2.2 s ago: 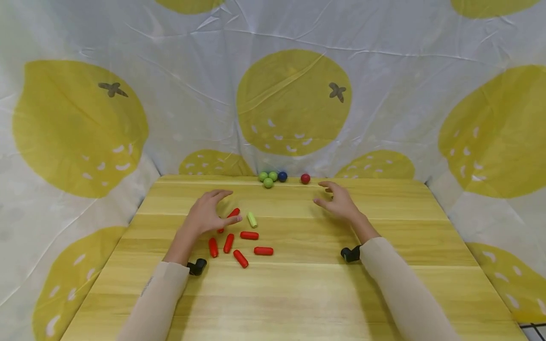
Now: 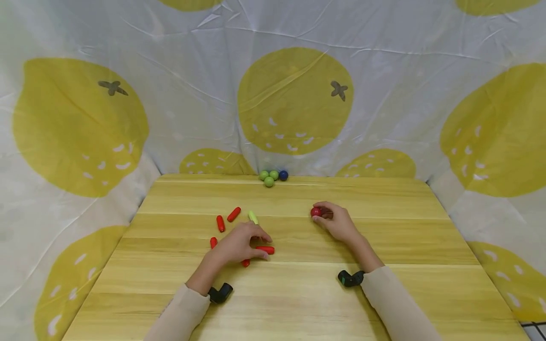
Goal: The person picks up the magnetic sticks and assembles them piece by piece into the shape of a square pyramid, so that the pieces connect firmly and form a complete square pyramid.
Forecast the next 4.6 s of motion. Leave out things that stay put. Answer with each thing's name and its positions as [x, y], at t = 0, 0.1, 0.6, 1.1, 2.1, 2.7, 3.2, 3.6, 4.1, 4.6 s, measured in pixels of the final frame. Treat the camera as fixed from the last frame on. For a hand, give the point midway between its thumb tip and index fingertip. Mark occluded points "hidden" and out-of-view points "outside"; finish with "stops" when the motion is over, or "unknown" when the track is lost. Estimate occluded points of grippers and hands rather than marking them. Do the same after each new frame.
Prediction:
red magnetic ball: [316, 212] [316, 215] [314, 221] [303, 223] [305, 227] stops
red magnetic stick: [265, 250] [265, 250] [272, 243] [284, 226] [291, 226] stops
left hand: [264, 251] [264, 253] [273, 247] [283, 228] [290, 227] [284, 218] [262, 184] stops
right hand: [308, 213] [308, 215] [306, 221] [295, 224] [290, 229] stops

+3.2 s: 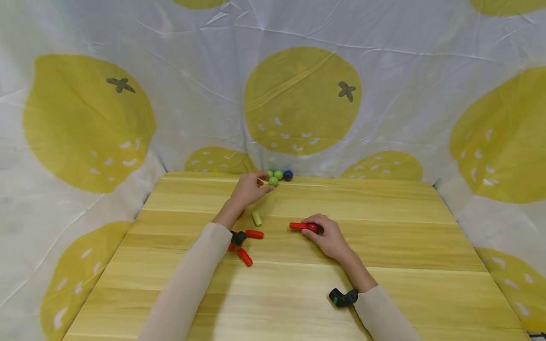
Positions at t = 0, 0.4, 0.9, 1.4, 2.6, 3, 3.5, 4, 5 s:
red magnetic ball: [313, 227] [313, 228] [313, 228] [314, 228] [313, 229] [314, 241] [316, 256] [318, 258] [313, 257]
red magnetic stick: [299, 225] [298, 226] [298, 226] [299, 226] [298, 227] [298, 233] [308, 248] [310, 247] [309, 243]
green magnetic ball: [273, 181] [272, 181] [271, 182] [270, 183] [284, 226] [287, 228] [294, 230] [300, 231] [304, 226]
left hand: [267, 183] [272, 182] [269, 182] [268, 183] [280, 229] [284, 230] [290, 232] [272, 220] [257, 221]

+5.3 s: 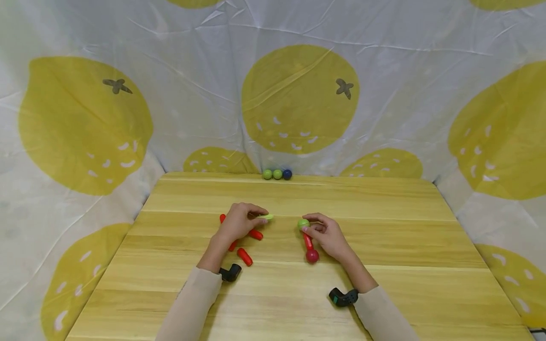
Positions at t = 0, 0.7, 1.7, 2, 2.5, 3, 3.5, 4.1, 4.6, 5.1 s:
light green magnetic stick: [266, 218] [291, 226] [292, 227] stops
green magnetic ball: [267, 174] [267, 174] [267, 174] [267, 174] [267, 174] [267, 174] [266, 175] [257, 183] [266, 210] [281, 225]
left hand: [262, 220] [285, 228] [278, 222] [265, 215] [262, 185] [260, 176] [263, 177] [256, 185] [264, 213] [277, 228]

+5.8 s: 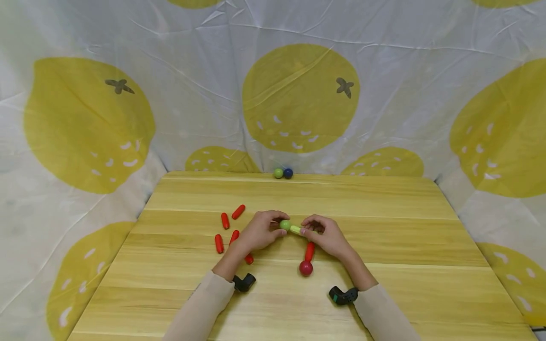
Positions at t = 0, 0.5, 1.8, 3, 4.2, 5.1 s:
red magnetic ball: [306, 268] [310, 272] [296, 269] [274, 265] stops
red magnetic stick: [310, 252] [313, 257] [308, 259] [290, 264] stops
green magnetic ball: hidden hidden [319, 249] [307, 261] stops
light green magnetic stick: [296, 229] [300, 233] [307, 233] [304, 246] [308, 249] [309, 247]
green magnetic ball: [285, 225] [289, 228] [301, 224] [303, 229] [307, 230] [308, 229]
red magnetic stick: hidden hidden [260, 230] [288, 229] [292, 229] [293, 228]
left hand: [282, 226] [286, 230] [259, 234] [286, 230] [277, 217] [276, 174]

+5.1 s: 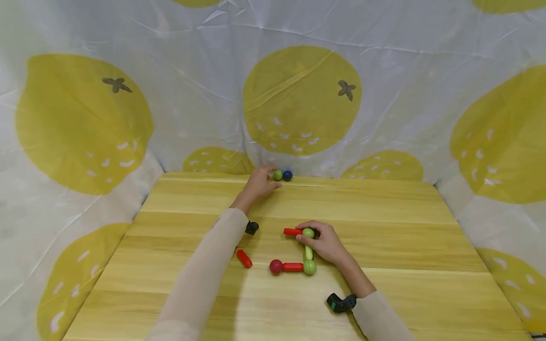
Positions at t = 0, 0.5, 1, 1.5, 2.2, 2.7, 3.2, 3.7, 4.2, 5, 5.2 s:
green magnetic ball: [277, 175] [273, 180] [276, 189] [273, 216] [278, 232] stops
red magnetic stick: [238, 214] [238, 214] [238, 214] [238, 214] [238, 214] [238, 214] [238, 213] [238, 211] [243, 210] [273, 246] [276, 247]
left hand: [275, 176] [273, 182] [274, 191] [271, 218] [275, 235] [277, 237] [260, 217] [236, 211] [242, 213] [270, 240] [271, 239]

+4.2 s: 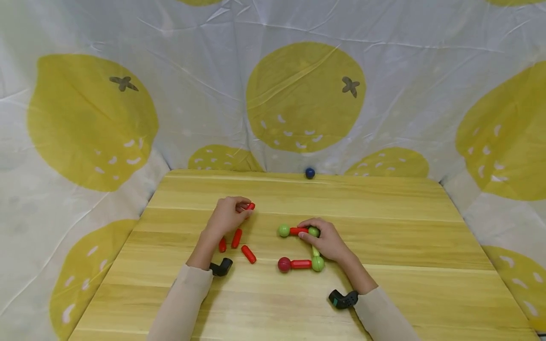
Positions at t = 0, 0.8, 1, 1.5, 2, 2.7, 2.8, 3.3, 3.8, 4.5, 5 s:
red magnetic ball: [284, 264] [284, 264] [285, 264] [285, 264] [286, 263] [281, 261] [282, 261] [281, 259] [283, 253] [282, 246] [282, 246]
red magnetic stick: [301, 264] [301, 263] [302, 263] [301, 263] [301, 263] [298, 261] [298, 262] [298, 260] [299, 254] [298, 247] [298, 247]
green magnetic ball: [318, 263] [317, 263] [318, 262] [318, 263] hidden hidden hidden [315, 259] [316, 253] [314, 246] [314, 246]
light green magnetic stick: [316, 250] [315, 249] [316, 250] [315, 241] [315, 241] [315, 241] [315, 241] [313, 245] [315, 239] [313, 232] [313, 232]
green magnetic ball: [313, 231] [314, 231] [314, 231] [314, 231] [314, 232] [314, 232] [314, 232] [312, 229] [313, 224] [312, 218] [312, 218]
red magnetic stick: [299, 231] [299, 229] [299, 230] [299, 230] [299, 230] [299, 230] [299, 230] [298, 229] [298, 224] [298, 219] [298, 219]
green magnetic ball: [284, 231] [285, 229] [284, 229] [284, 229] [284, 229] [284, 229] [284, 229] [283, 228] [284, 224] [284, 218] [284, 218]
red magnetic stick: [247, 207] [277, 243] [280, 243] [280, 243] [281, 243] [282, 244] [282, 244] [282, 242] [284, 238] [284, 231] [284, 231]
red magnetic stick: [248, 254] [248, 254] [248, 254] [248, 254] [248, 254] [248, 254] [248, 254] [248, 254] [248, 254] [250, 256] [258, 250]
left hand: [246, 210] [274, 237] [274, 236] [274, 236] [275, 236] [278, 235] [278, 235] [277, 234] [265, 229] [248, 261] [256, 254]
right hand: [293, 232] [292, 231] [292, 231] [298, 240] [287, 266] [282, 265] [283, 263] [305, 251] [306, 245] [306, 238] [305, 237]

